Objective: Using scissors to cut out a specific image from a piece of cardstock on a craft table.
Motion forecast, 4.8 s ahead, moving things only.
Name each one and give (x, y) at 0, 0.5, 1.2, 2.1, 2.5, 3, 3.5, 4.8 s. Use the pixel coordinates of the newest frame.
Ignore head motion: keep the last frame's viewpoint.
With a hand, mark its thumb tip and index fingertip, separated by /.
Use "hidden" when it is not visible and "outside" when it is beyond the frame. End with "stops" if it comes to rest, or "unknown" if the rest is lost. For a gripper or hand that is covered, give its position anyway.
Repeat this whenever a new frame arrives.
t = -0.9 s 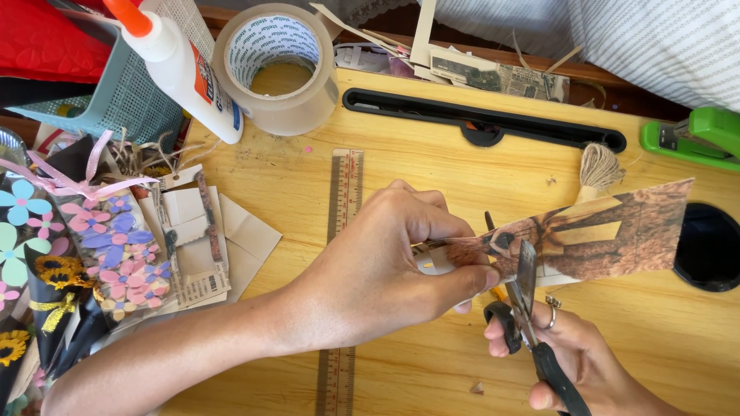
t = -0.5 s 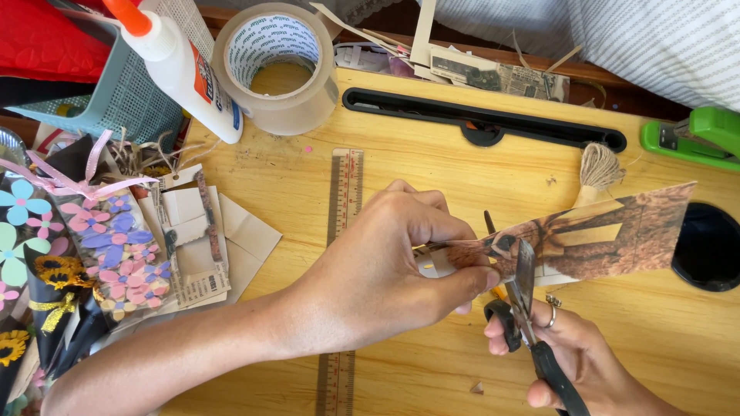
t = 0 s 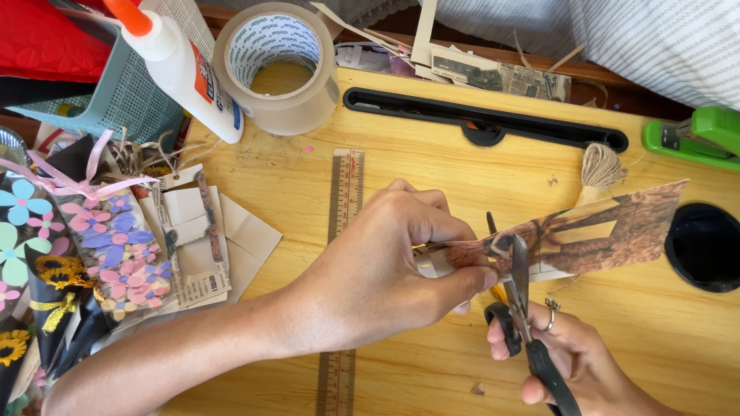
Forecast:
black-handled scissors: (520, 317) (519, 316) (518, 313) (527, 327) (524, 324) (520, 322) (519, 319) (661, 244)
printed brown cardstock: (572, 238) (567, 235) (557, 230) (583, 252) (581, 258) (572, 257) (551, 247) (530, 239)
left hand: (498, 275)/(456, 307) (495, 274)/(447, 305) (499, 274)/(463, 303) (498, 261)/(491, 272) (494, 265)/(474, 281) (490, 260)/(458, 290) (488, 262)/(461, 292) (403, 244)/(454, 199)
right hand: (533, 394)/(495, 329) (518, 388)/(497, 337) (509, 380)/(499, 337) (536, 402)/(502, 347) (530, 398)/(497, 342) (520, 393)/(497, 333) (513, 388)/(500, 344) (557, 287)/(573, 256)

